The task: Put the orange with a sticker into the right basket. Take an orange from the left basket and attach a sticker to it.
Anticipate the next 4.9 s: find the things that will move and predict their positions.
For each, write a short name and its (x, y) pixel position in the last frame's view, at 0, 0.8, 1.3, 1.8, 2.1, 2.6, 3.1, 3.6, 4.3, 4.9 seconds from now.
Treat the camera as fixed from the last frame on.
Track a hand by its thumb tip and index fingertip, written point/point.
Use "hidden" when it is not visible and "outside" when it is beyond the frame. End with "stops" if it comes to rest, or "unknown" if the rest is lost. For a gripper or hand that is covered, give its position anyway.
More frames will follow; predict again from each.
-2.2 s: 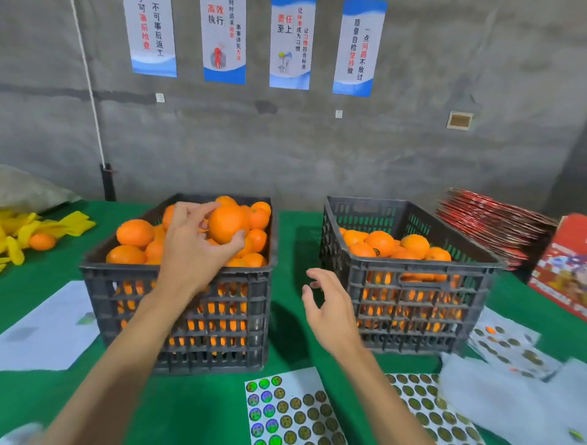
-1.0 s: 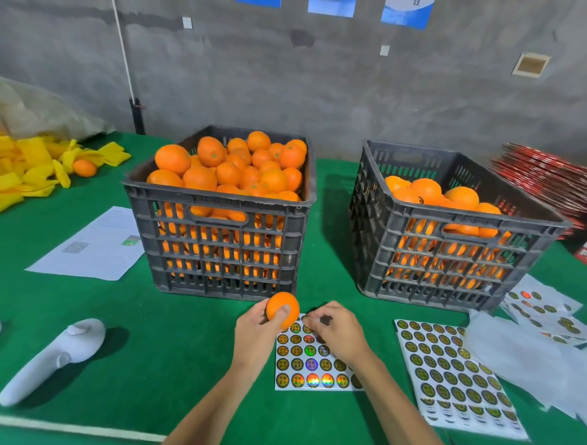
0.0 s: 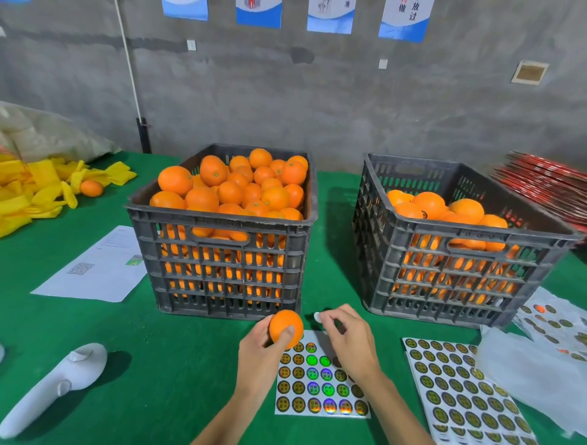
orange: (285, 328) (425, 172) (397, 150) (397, 150) (397, 150) hidden hidden hidden hidden hidden
orange: (175, 180) (175, 180) (175, 180) (183, 168) (266, 185) (295, 318) (273, 325) (265, 325) (274, 328) (374, 239)
sheet of round holographic stickers: (321, 375) (321, 375) (321, 375) (321, 375) (321, 375) (321, 375) (315, 374) (314, 374) (318, 364) (318, 364)
small round sticker: hidden hidden hidden hidden hidden hidden hidden (297, 337) (316, 313) hidden
left hand: (293, 329)/(286, 319) (386, 196)/(367, 185) (246, 167)/(241, 153) (194, 175)/(181, 155) (280, 195)/(261, 161) (298, 317)/(291, 297) (264, 314)/(271, 315) (254, 314)/(260, 314) (266, 317)/(269, 313) (356, 218)/(365, 225)
right hand: (321, 315)/(318, 319) (383, 212)/(409, 186) (383, 196)/(390, 184) (302, 192)/(303, 178) (323, 220)/(320, 210) (306, 330)/(304, 328) (295, 335)/(297, 331) (292, 338)/(298, 331) (318, 314)/(313, 316) (360, 259)/(387, 231)

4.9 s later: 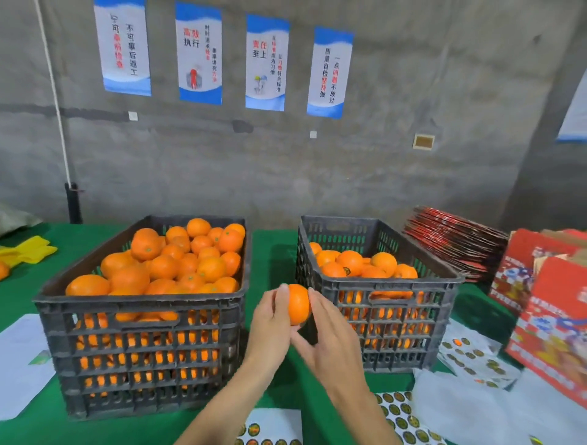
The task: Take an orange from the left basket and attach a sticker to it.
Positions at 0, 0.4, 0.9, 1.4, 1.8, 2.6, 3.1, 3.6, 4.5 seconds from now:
orange: (295, 305) (344, 239) (305, 245) (305, 245) (305, 245) hidden hidden hidden hidden
orange: (88, 287) (88, 287) (114, 280) (140, 273) (162, 267) (206, 427) (207, 433) (207, 434) (294, 309)
sheet of round holographic stickers: (271, 431) (271, 431) (271, 431) (271, 431) (271, 431) outside outside outside outside
small round sticker: hidden hidden hidden hidden hidden hidden (232, 415) (244, 394) hidden
left hand: (282, 284)/(292, 289) (287, 245)/(292, 245) (146, 270)/(124, 253) (90, 280)/(93, 276) (177, 268)/(152, 243) (199, 415)/(206, 412) (195, 420)/(203, 419) (194, 419)/(203, 418) (284, 295)/(295, 303)
right hand: (288, 325)/(311, 294) (342, 249)/(351, 239) (280, 261)/(282, 250) (271, 286)/(270, 276) (265, 323)/(261, 313) (226, 420)/(231, 403) (224, 423)/(235, 400) (242, 395)/(239, 398) (288, 332)/(302, 297)

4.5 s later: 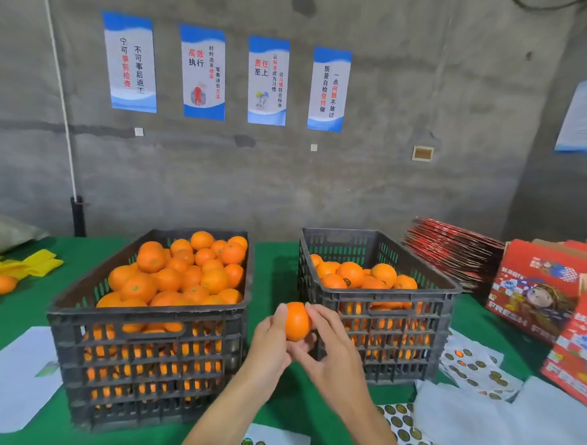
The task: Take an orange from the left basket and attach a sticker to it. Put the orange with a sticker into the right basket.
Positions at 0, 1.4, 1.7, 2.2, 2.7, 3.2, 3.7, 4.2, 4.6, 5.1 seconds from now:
orange: (295, 321) (316, 260) (316, 260) (316, 260) (316, 260) (316, 260) (316, 260) (316, 260) hidden hidden
orange: hidden hidden (204, 261) (236, 408) (223, 441) (223, 443) (264, 354) (340, 257) (319, 257) (319, 257)
sheet of round holographic stickers: (275, 438) (275, 438) (275, 438) outside outside outside outside hidden hidden hidden
left hand: (286, 306)/(296, 314) (203, 300)/(172, 302) (202, 257)/(197, 245) (236, 405)/(234, 395) (212, 429)/(217, 434) (213, 430)/(217, 431) (252, 339)/(261, 346) (251, 270)/(246, 259) (186, 282)/(162, 264) (154, 286)/(146, 257)
right hand: (290, 343)/(302, 309) (265, 289)/(262, 280) (267, 305)/(262, 295) (237, 438)/(240, 422) outside/(243, 444) (255, 423)/(249, 431) (256, 373)/(269, 336) (344, 261)/(355, 239) (298, 280)/(296, 261) (256, 282)/(253, 261)

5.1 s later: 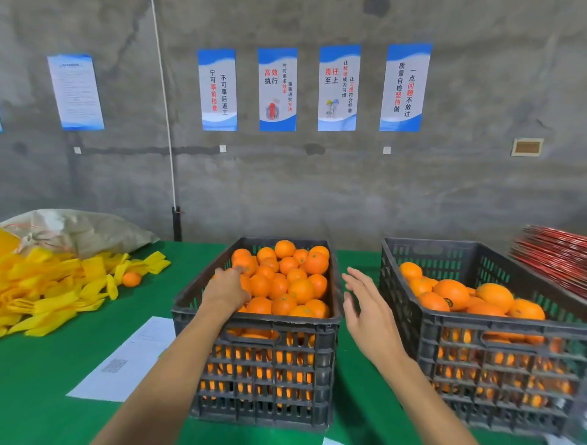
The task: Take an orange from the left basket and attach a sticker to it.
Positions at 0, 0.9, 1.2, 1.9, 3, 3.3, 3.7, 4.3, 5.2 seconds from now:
orange: hidden outside outside outside (373, 364) (416, 296) (447, 263) hidden hidden
left hand: (249, 293)/(242, 265) (306, 444)/(298, 429) (286, 439)/(288, 437) (280, 439)/(286, 439) (360, 350)/(366, 354) (393, 298)/(396, 300) (371, 300)/(381, 305) (307, 299)/(298, 271) (343, 301)/(328, 269)
right hand: (348, 297)/(344, 276) outside outside outside (370, 388)/(383, 343) (413, 312)/(433, 279) (451, 276)/(461, 264) (351, 303)/(352, 283) (360, 341)/(359, 319)

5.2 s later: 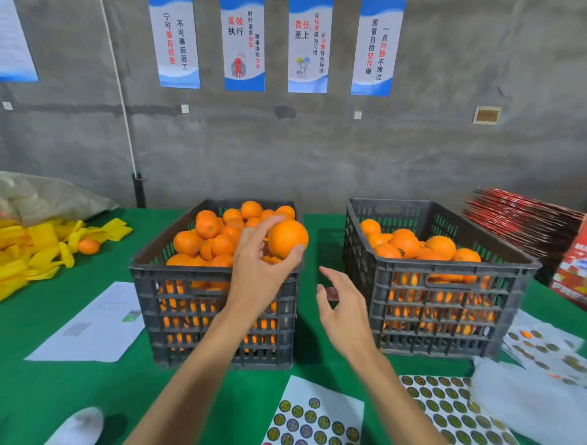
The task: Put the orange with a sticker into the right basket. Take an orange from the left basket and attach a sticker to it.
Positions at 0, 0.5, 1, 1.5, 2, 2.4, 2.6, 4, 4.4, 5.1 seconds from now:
orange: (288, 239) (299, 367) (290, 377) (302, 349) (357, 282) (415, 215) (409, 221) hidden hidden hidden
orange: (282, 220) (282, 220) (282, 220) (282, 220) (282, 220) (282, 220) (282, 220) (306, 250) (284, 365) (267, 385)
sheet of round holographic stickers: (314, 419) (312, 442) (314, 440) (314, 420) (314, 420) (314, 420) (314, 420) (314, 420) (314, 436) (308, 432)
small round sticker: hidden hidden (309, 401) (319, 338) hidden hidden hidden hidden hidden hidden
left hand: (301, 245)/(287, 216) (306, 365)/(297, 349) (289, 368)/(286, 361) (303, 343)/(300, 333) (358, 273)/(356, 274) (351, 232)/(352, 231) (318, 230)/(320, 232) (316, 262)/(302, 230) (292, 371)/(277, 343) (271, 382)/(258, 364)
right hand: (319, 284)/(319, 265) (320, 392)/(318, 385) (308, 401)/(308, 398) (321, 342)/(319, 338) (350, 306)/(369, 268) (422, 222)/(426, 215) (403, 229)/(398, 228) (325, 284)/(317, 276) (301, 396)/(299, 395) (287, 405)/(289, 409)

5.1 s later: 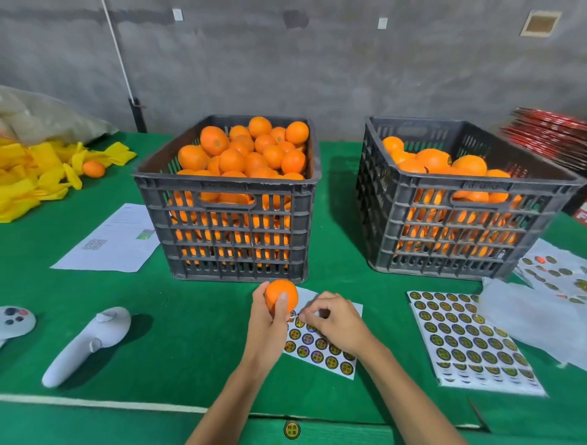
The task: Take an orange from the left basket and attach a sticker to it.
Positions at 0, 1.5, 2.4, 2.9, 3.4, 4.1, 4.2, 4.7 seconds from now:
orange: (281, 296) (320, 235) (436, 133) (406, 146) stops
orange: hidden hidden hidden hidden (246, 125) (272, 292) (269, 298) (269, 303)
sheet of round holographic stickers: (321, 333) (330, 307) (330, 307) (330, 307) (330, 307) (315, 334) (314, 332) (312, 329)
small round sticker: (301, 316) hidden (449, 119) hidden hidden hidden hidden hidden
left hand: (284, 293)/(271, 279) (322, 226)/(317, 217) (336, 131)/(329, 119) (250, 168)/(235, 145) (258, 129)/(242, 104) (273, 287)/(268, 278) (267, 291)/(267, 290) (266, 296)/(264, 292)
right hand: (299, 314)/(301, 317) (347, 231)/(339, 224) (436, 138)/(446, 127) (371, 136)/(376, 123) (355, 185)/(354, 175) (286, 317)/(287, 303) (285, 319)/(286, 304) (287, 306)/(285, 308)

